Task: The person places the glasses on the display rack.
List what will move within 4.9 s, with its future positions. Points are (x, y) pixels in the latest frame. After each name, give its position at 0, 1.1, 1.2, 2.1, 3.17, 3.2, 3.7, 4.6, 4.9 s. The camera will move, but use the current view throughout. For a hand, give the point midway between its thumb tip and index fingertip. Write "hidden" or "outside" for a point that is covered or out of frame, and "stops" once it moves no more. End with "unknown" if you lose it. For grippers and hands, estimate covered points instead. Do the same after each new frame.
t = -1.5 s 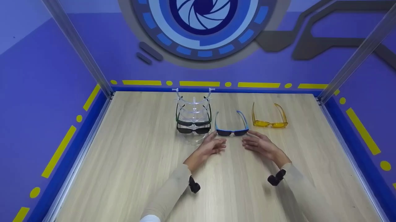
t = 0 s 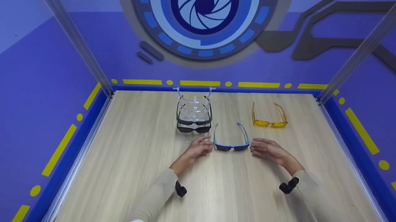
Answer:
blue-framed sunglasses: (232, 147) (232, 149) (232, 152) (237, 151) (238, 146) (238, 146) (233, 144) (219, 135) (214, 134)
left hand: (214, 144) (215, 143) (215, 144) (218, 142) (217, 136) (216, 136) (210, 134) (196, 130) (191, 129)
right hand: (257, 144) (252, 144) (251, 146) (256, 143) (259, 138) (259, 138) (253, 137) (239, 133) (235, 132)

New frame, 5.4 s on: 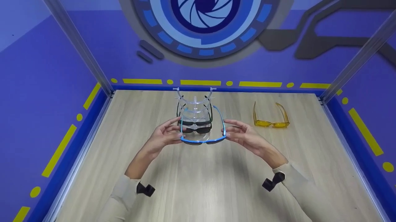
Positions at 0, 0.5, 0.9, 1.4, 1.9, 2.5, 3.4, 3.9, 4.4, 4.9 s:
blue-framed sunglasses: (204, 141) (198, 134) (197, 129) (196, 122) (196, 119) (196, 114) stops
left hand: (183, 128) (179, 124) (178, 119) (179, 114) (179, 110) (178, 105) (178, 106) (178, 105) (177, 106) (171, 115)
right hand: (228, 130) (223, 125) (221, 122) (220, 117) (220, 114) (219, 109) (217, 111) (217, 112) (218, 113) (230, 118)

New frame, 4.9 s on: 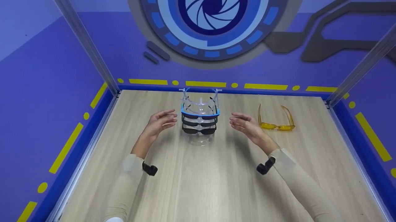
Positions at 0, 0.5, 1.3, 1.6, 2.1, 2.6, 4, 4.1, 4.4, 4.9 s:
left hand: (176, 116) (180, 132) (201, 145) (210, 146) (223, 144) (234, 137) (259, 122) (259, 122) (261, 123) (261, 126)
right hand: (235, 120) (244, 133) (265, 144) (272, 145) (283, 147) (296, 147) (298, 126) (298, 126) (294, 125) (295, 129)

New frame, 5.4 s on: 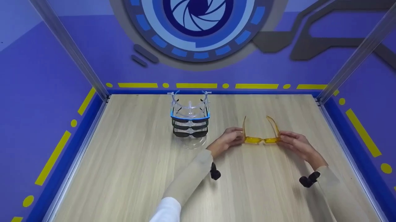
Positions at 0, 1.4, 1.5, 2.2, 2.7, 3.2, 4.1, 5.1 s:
yellow glasses: (262, 140) (239, 169) (239, 169) (238, 172) (239, 169) (244, 163) (245, 152) (241, 140)
left hand: (245, 135) (222, 159) (223, 158) (224, 159) (223, 155) (225, 149) (224, 137) (219, 123)
right hand: (281, 137) (261, 160) (261, 159) (259, 162) (261, 159) (266, 154) (270, 145) (268, 132)

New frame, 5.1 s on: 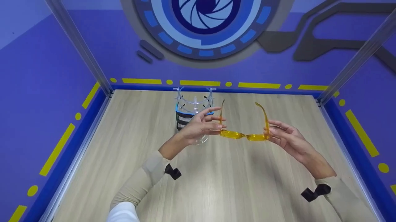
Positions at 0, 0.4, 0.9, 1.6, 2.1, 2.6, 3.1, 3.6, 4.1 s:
yellow glasses: (245, 136) (238, 129) (226, 121) (210, 112) (202, 107) (197, 104) stops
left hand: (223, 119) (215, 113) (204, 107) (188, 100) (182, 97) (178, 95) stops
right hand: (271, 129) (264, 123) (252, 116) (235, 107) (226, 102) (220, 100) stops

